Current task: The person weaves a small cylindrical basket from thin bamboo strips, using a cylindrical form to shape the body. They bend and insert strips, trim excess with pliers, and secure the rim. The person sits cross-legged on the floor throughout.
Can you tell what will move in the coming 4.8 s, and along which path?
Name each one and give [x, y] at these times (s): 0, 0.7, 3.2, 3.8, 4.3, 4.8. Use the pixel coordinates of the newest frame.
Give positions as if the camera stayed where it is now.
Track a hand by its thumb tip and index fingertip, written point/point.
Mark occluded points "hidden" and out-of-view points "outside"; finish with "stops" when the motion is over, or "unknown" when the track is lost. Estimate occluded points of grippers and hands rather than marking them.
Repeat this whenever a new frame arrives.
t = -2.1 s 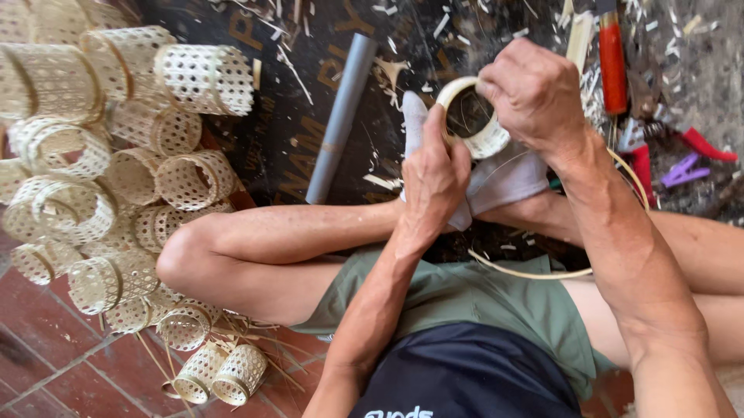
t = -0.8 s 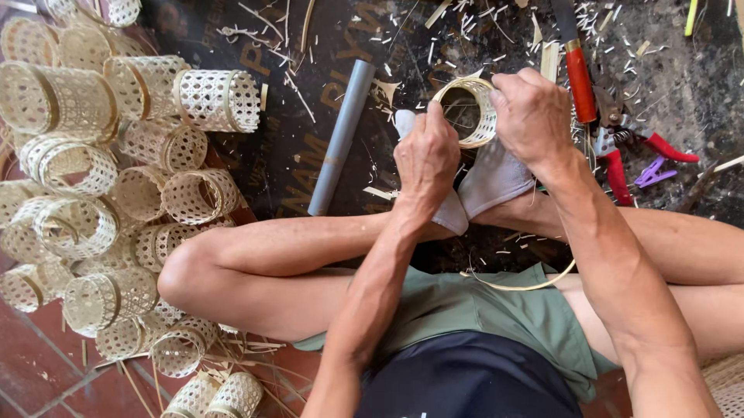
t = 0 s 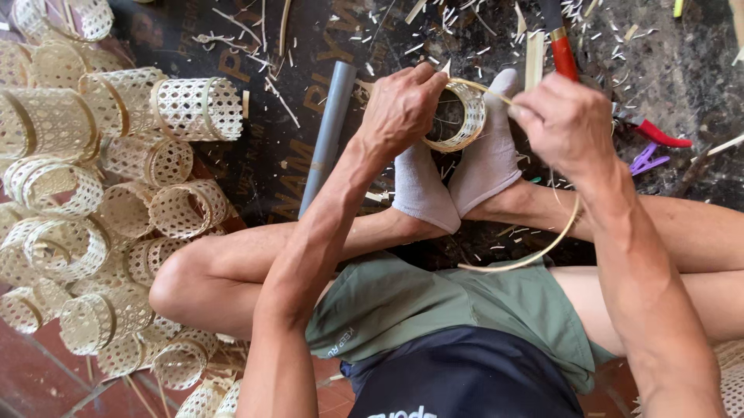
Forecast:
small woven bamboo basket: [455, 116] [457, 114] hidden [450, 109] [440, 104] [443, 113]
thin bamboo rim strip: [558, 238] [528, 242] hidden [566, 203] [582, 181] [607, 119]
left hand: [433, 86]/[439, 76] [424, 118]/[422, 96] unknown
right hand: [507, 99]/[510, 102] [486, 99]/[489, 97] unknown

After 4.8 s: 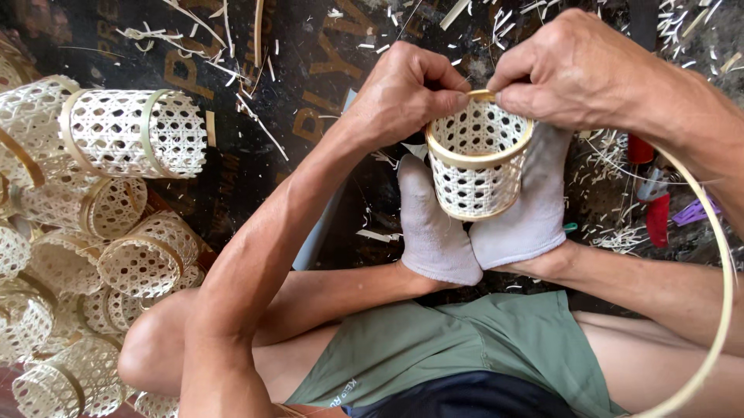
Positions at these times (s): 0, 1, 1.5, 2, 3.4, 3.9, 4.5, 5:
small woven bamboo basket: [477, 154] [489, 254] [491, 191] [507, 207] [525, 220] [518, 206] stops
thin bamboo rim strip: [725, 261] [715, 262] [740, 324] [640, 313] [684, 72] [296, 259] [671, 223] [607, 252]
red-handled pruning shears: [657, 203] [657, 203] [657, 203] [657, 203] [657, 203] [657, 203] [598, 269] [538, 268]
left hand: [463, 101]/[465, 96] [483, 188]/[480, 183] [480, 142]/[471, 138] [513, 171]/[529, 158] [565, 157]/[559, 167] [270, 54]/[275, 70] [535, 257]/[529, 250] [525, 269]/[513, 267]
right hand: [505, 97]/[495, 88] [514, 193]/[509, 183] [514, 145]/[507, 131] [506, 165]/[513, 116] [532, 222]/[585, 120] [646, 199]/[738, 149] [590, 321]/[626, 268] [538, 323]/[546, 283]

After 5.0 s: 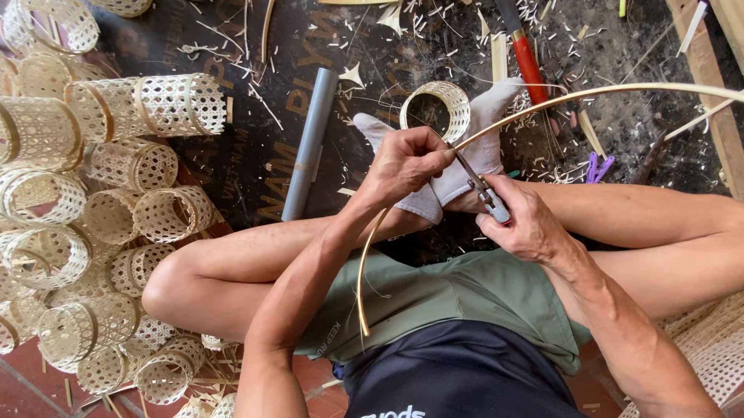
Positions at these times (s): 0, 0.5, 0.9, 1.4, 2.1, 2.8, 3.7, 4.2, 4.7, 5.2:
thin bamboo rim strip: [500, 123] [330, 203] [399, 211] [449, 137] [583, 33] outside [596, 69] [605, 52] [577, 71] [613, 68]
thin curved bamboo strip: hidden [525, 32] [545, 8] [498, 62] [604, 12] outside outside [642, 21] [613, 21] outside
red-handled pruning shears: [486, 195] [505, 204] [503, 223] stops
left hand: [450, 152]/[445, 159] [322, 92]/[325, 95] [389, 97]/[392, 92] [434, 93]/[447, 98] [594, 21]/[600, 9] [654, 22]/[650, 22] [619, 54]/[608, 67] [574, 96]/[570, 92] [592, 60]/[579, 75] [625, 57]/[618, 72]
right hand: [482, 217]/[479, 179] [500, 230]/[494, 180] [507, 65]/[514, 69] [483, 175]/[483, 162] [547, 100]/[550, 88] [605, 48]/[605, 56] [567, 147]/[558, 143] [538, 109]/[538, 103] [557, 127]/[548, 124] [581, 148]/[573, 156]

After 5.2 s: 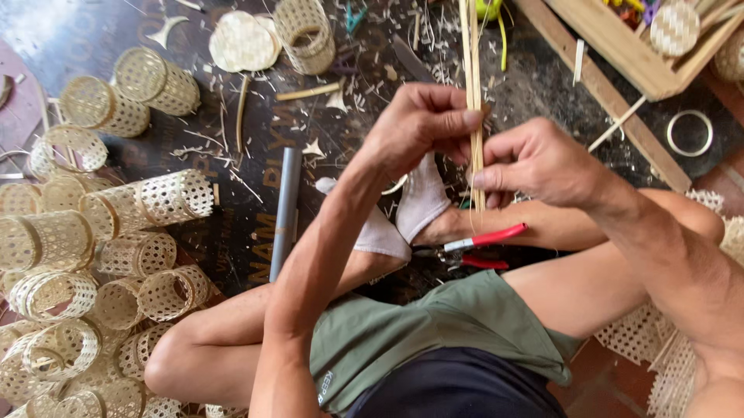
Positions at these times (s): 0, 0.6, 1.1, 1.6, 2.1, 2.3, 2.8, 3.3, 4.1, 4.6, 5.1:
thin bamboo rim strip: [474, 116] [415, 62] [409, 44] [430, 62] [430, 97] [436, 106] [436, 165] [471, 159] [309, 182] [305, 161] [317, 145]
thin curved bamboo strip: [471, 64] [417, 44] [412, 19] [447, 19] [435, 32] [439, 47] [446, 63] [495, 62] [415, 80] [450, 66] [459, 104]
red-handled pruning shears: [471, 247] [471, 247] [471, 247] [471, 247] [471, 247] [471, 247] [471, 247] [471, 247] [483, 238] [452, 217] [497, 156]
left hand: [475, 109]/[477, 119] [422, 93]/[413, 93] [421, 86]/[418, 86] [428, 121]/[432, 122] [429, 177]/[427, 166] [432, 191]/[428, 177] [420, 186]/[430, 159] [471, 184]/[482, 169] [395, 152]/[392, 147] [409, 133]/[405, 133] [425, 135]/[424, 127]
right hand: [476, 175]/[474, 182] [399, 108]/[390, 103] [397, 103]/[387, 99] [421, 166]/[430, 160] [433, 137]/[428, 131] [429, 152]/[425, 146] [430, 201]/[436, 192] [447, 203]/[448, 183] [486, 234]/[476, 223] [455, 241]/[458, 192] [484, 181]/[490, 136]

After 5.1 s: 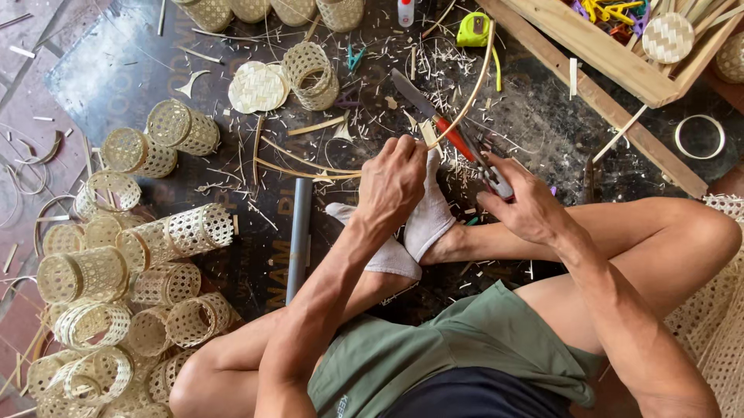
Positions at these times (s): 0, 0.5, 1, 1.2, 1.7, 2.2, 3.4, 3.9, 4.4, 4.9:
thin bamboo rim strip: [320, 175] [350, 153] [240, 173] [224, 167] [218, 199] [339, 253] [358, 226] [354, 235] [359, 232] [365, 240]
thin curved bamboo strip: [448, 130] [343, 144] [237, 166] [214, 153] [221, 169] [263, 175] stops
short bamboo strip piece: hidden [499, 104] [471, 67] stops
red-handled pruning shears: [493, 174] [488, 179] [570, 136] [549, 148] [514, 138] [526, 142] stops
small dark cutting tool: hidden hidden hidden hidden [471, 166] [471, 166] [420, 207] [422, 223] [420, 230] [431, 238]
left hand: [420, 159]/[418, 152] [444, 156]/[441, 152] [329, 148]/[330, 150] [301, 157]/[303, 155] [290, 165]/[286, 161] [373, 242]/[368, 235] [386, 215]/[388, 204] [388, 226]/[389, 219] [387, 228]/[386, 224] [396, 239]/[391, 233]
right hand: [482, 199]/[484, 156] [480, 198]/[481, 168] [539, 144]/[557, 100] [525, 153]/[547, 104] [512, 144]/[514, 129] [372, 228]/[371, 232] [448, 234]/[442, 213] [455, 251]/[437, 243] [444, 260]/[436, 254] [461, 268]/[446, 262]

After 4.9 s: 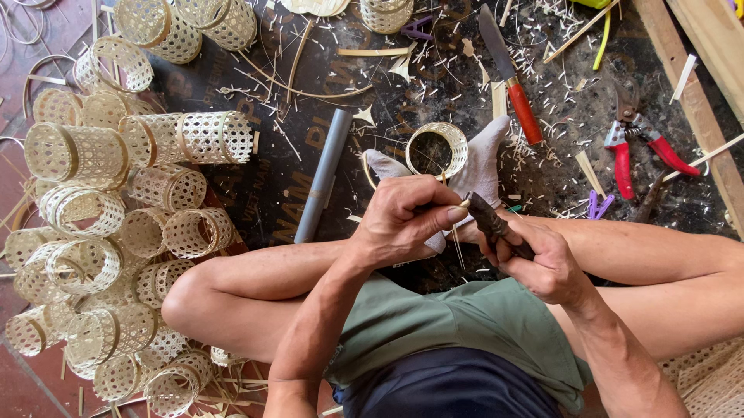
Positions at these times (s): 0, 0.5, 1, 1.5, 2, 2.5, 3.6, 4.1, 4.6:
thin bamboo rim strip: [424, 206] [434, 201] [376, 160] [378, 204] [391, 215] [396, 212] [350, 189] [362, 196] [436, 206]
small dark cutting tool: [493, 222] [540, 217] [487, 197] [451, 216] [461, 232] [461, 224] [601, 144] [592, 160] [592, 160]
left hand: [462, 214]/[457, 206] [320, 166]/[346, 152] [360, 176]/[371, 159] [422, 203]/[422, 198] [429, 227]/[428, 216] [436, 219]/[433, 213] [246, 171]/[265, 167] [220, 176]/[236, 171] [448, 207]/[437, 186]
right hand: [509, 261]/[496, 250] [521, 237]/[523, 239] [498, 224]/[493, 201] [470, 232]/[470, 221] [482, 259]/[479, 262] [485, 243]/[484, 240] [605, 177]/[616, 171] [457, 200]/[466, 206] [488, 222]/[483, 203]

